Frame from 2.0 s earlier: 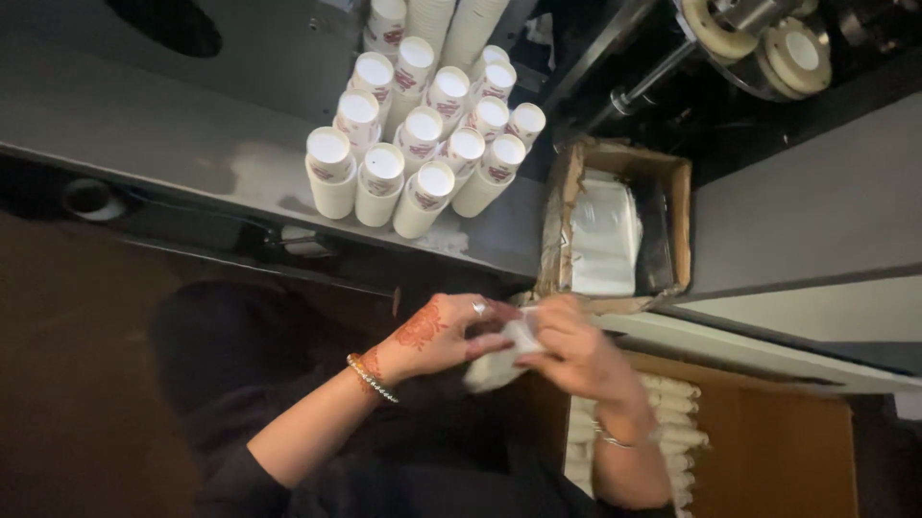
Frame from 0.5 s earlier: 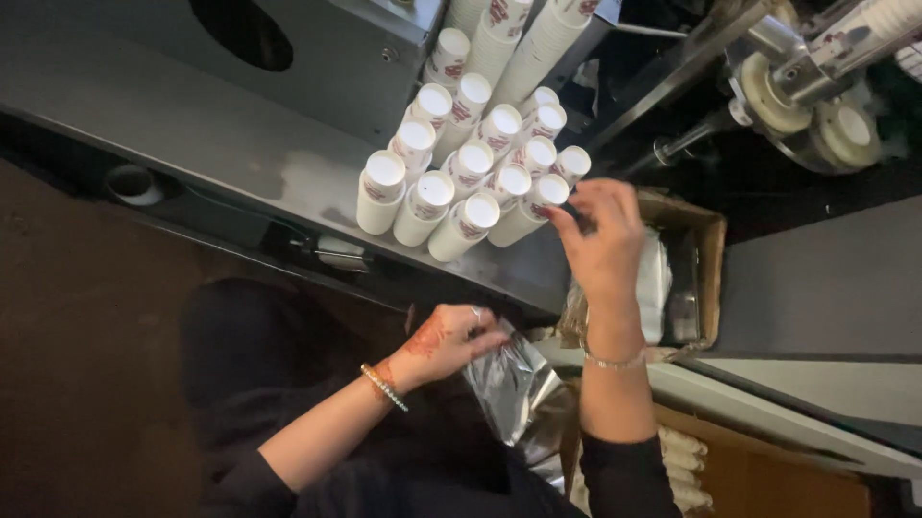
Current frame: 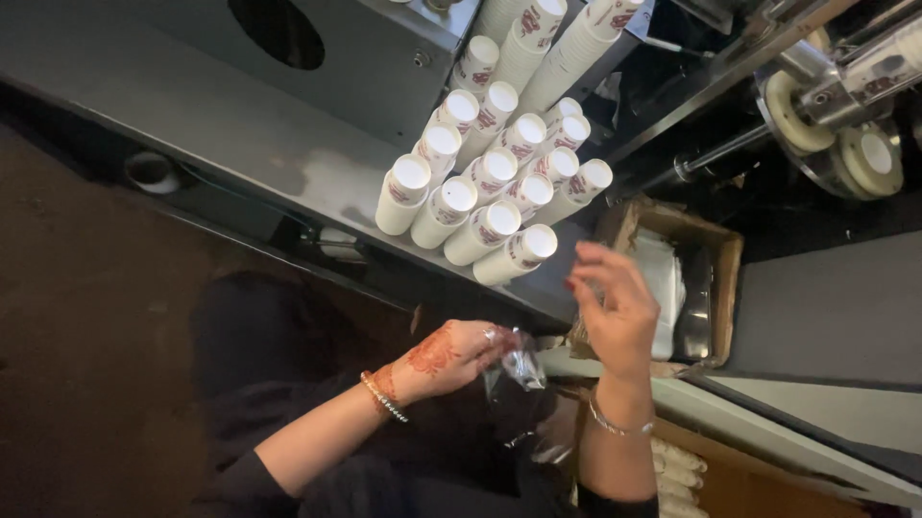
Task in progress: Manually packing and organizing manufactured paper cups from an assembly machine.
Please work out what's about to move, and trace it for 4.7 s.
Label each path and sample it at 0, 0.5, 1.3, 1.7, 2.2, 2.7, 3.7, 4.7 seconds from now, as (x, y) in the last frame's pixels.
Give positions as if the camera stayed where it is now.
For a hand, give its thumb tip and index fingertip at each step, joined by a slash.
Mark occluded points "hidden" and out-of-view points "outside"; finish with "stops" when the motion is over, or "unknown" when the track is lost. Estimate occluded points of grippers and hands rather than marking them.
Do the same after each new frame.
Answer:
stack of white paper cups: (514, 255) (514, 255) (512, 263) (498, 364) (498, 392) (664, 467) hidden hidden
clear plastic sleeve: (527, 391) (541, 388) (567, 206) (489, 382) (492, 392) (664, 467) hidden hidden
clear plastic sleeve: hidden hidden hidden hidden hidden hidden (548, 370) (497, 409)
left hand: (500, 350)/(513, 340) (507, 329)/(503, 349) (479, 266)/(482, 264) (493, 275)/(495, 267) (536, 364)/(526, 335) (527, 329)/(520, 327) (531, 301)/(534, 295) (497, 341)/(481, 343)
right hand: (563, 285)/(568, 273) (540, 334)/(531, 342) (533, 252)/(530, 238) (524, 281)/(524, 277) (545, 362)/(563, 347) (680, 362)/(676, 354) (570, 337)/(561, 333) (590, 266)/(589, 248)

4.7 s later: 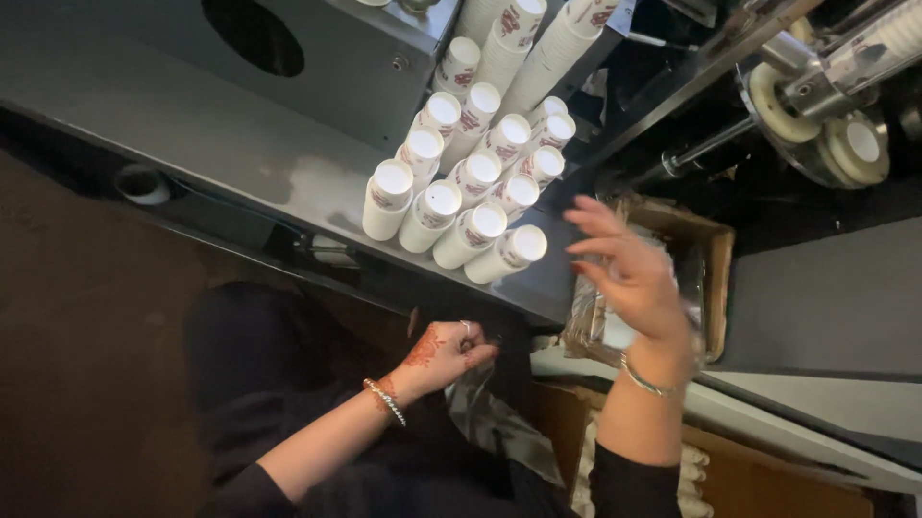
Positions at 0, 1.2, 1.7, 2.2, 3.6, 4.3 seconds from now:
stack of white paper cups: (506, 255) (506, 255) (506, 255) (506, 255) (629, 490) (619, 433)
clear plastic sleeve: (497, 417) (472, 396) (502, 448) (592, 277) (622, 488) (619, 433)
left hand: (493, 349)/(477, 352) (496, 374)/(511, 361) (469, 385)/(465, 388) (494, 280)/(502, 274) (536, 409)/(537, 402) (508, 408)/(506, 405)
right hand: (579, 270)/(577, 253) (521, 406)/(528, 380) (500, 401)/(505, 394) (592, 266)/(575, 248) (668, 466)/(663, 476) (681, 429)/(675, 420)

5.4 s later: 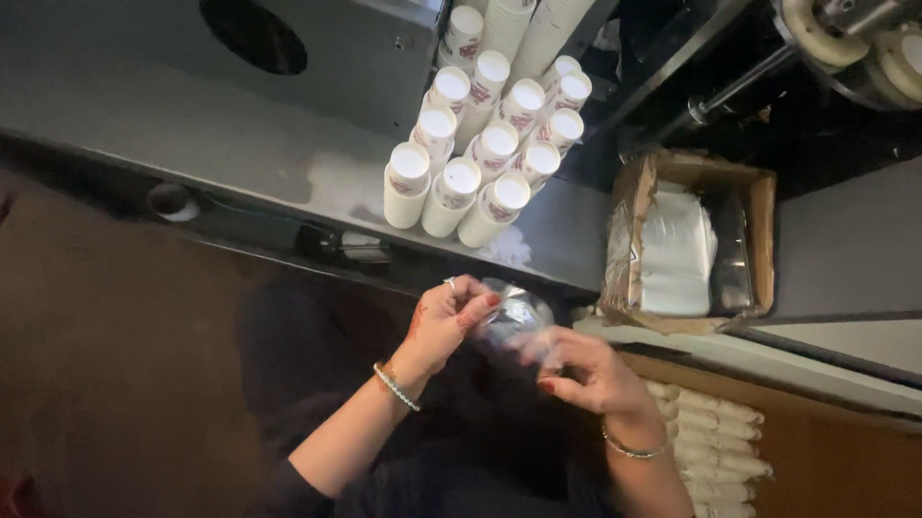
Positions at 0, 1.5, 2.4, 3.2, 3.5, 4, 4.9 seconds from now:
stack of white paper cups: (534, 170) (534, 170) (534, 170) (548, 374) (532, 399) (712, 411) hidden
clear plastic sleeve: (514, 319) (534, 361) (606, 257) (540, 372) (522, 399) (712, 411) hidden
left hand: (492, 298)/(489, 307) (522, 328)/(540, 297) (544, 231)/(553, 231) (552, 300)/(559, 294) (572, 372)/(559, 346) unknown
right hand: (556, 378)/(555, 368) (527, 330)/(528, 318) (601, 197)/(599, 198) (572, 300)/(561, 297) (574, 382)/(589, 365) (718, 300)/(714, 291) (708, 284)/(701, 278)

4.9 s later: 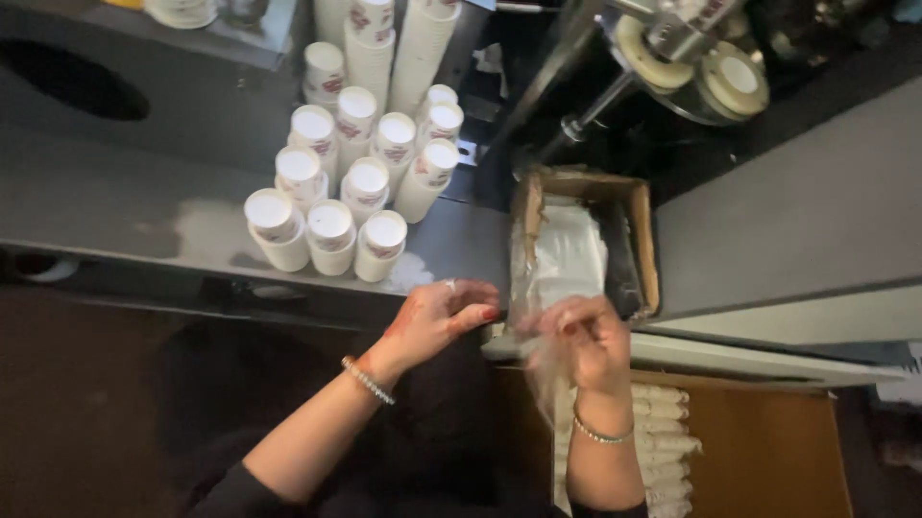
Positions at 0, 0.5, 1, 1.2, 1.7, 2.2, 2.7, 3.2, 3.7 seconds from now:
stack of white paper cups: (425, 180) (425, 180) (417, 187) (429, 250) (411, 270) (411, 270) (411, 270) (436, 325) (444, 419)
clear plastic sleeve: (545, 360) (457, 389) (448, 396) (434, 399) (466, 395) (439, 406) (468, 343) (443, 336) (445, 420)
left hand: (489, 312)/(493, 295) (434, 330)/(445, 326) (454, 377)/(441, 376) (442, 378)/(436, 374) (432, 368)/(443, 348) (436, 368)/(425, 384) (412, 313)/(422, 306) (398, 306)/(400, 303) (460, 367)/(466, 343)
right hand: (575, 324)/(569, 318) (485, 371)/(478, 371) (431, 187)/(443, 169) (442, 248)/(457, 228) (438, 374)/(432, 346) (451, 368)/(455, 372) (461, 281)/(463, 283) (431, 286)/(435, 283) (473, 346)/(473, 344)

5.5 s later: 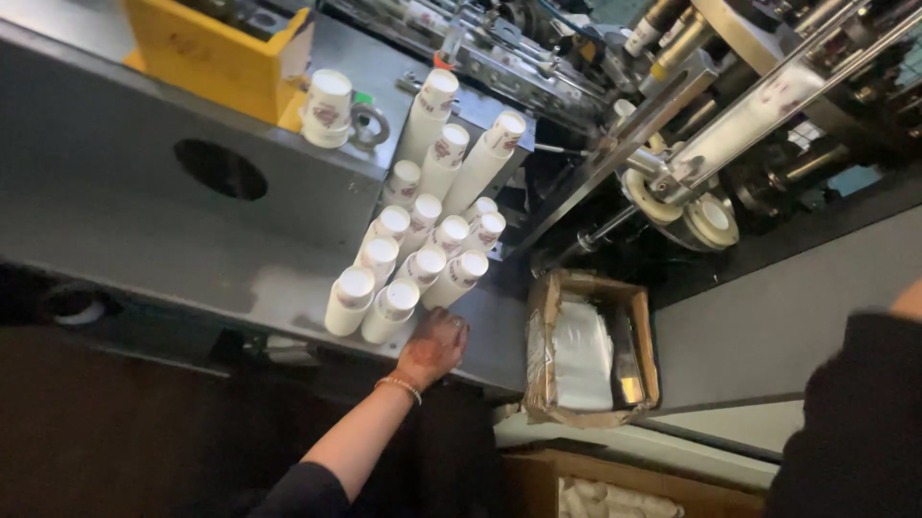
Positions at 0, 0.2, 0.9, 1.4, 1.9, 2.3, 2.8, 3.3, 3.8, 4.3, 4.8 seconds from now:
long stack of white paper cups: hidden hidden (492, 350) (462, 335) (438, 321) (456, 308) (576, 133) (516, 122) (533, 301) (463, 343) (430, 325)
left hand: (465, 330)/(460, 333) (461, 326)/(456, 328) (433, 371)/(417, 348) (413, 373)/(406, 353) (405, 348)/(398, 362) (413, 341)/(414, 355) (450, 357)/(439, 362) (448, 362)/(448, 359) (438, 350)/(435, 348) (447, 378)/(429, 346) (401, 363)/(395, 362)

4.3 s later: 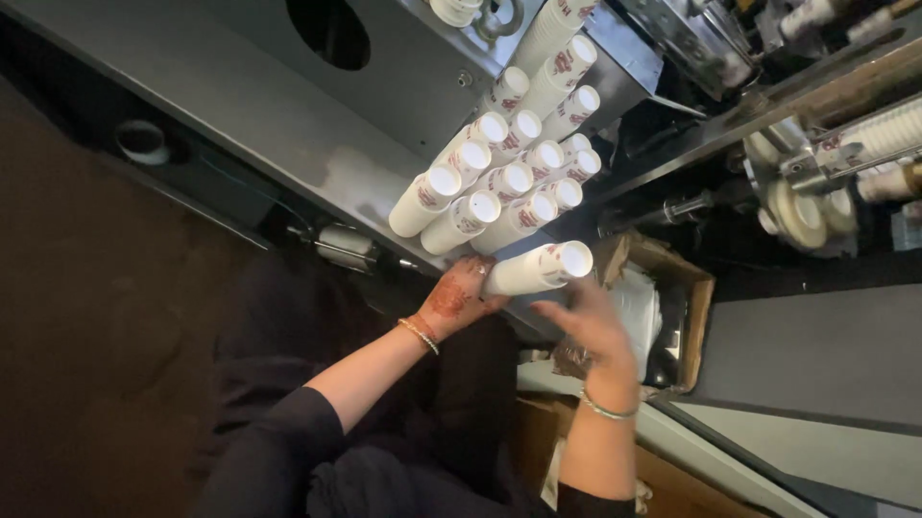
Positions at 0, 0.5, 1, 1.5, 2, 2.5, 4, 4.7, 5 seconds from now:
long stack of white paper cups: (536, 270) (516, 241) (513, 237) (507, 243) stops
tall stack of white paper cups: (571, 114) (571, 114) (571, 114) (571, 114) (655, 91) (650, 75) (561, 270) (632, 289) (586, 266)
left hand: (507, 300)/(498, 263) (468, 271)/(462, 269) (485, 255)/(475, 271) (431, 223)/(423, 229) (420, 144)/(415, 150) (412, 151)/(407, 160) (528, 299)/(520, 265) (537, 303)/(532, 267) (538, 304)/(532, 267)
right hand: (534, 309)/(547, 261) (518, 252)/(543, 219) (511, 249)/(530, 216) (624, 224)/(659, 192) (620, 118)/(631, 101) (596, 131)/(603, 87) (536, 283)/(568, 255) (578, 289)/(620, 267) (559, 274)/(599, 261)

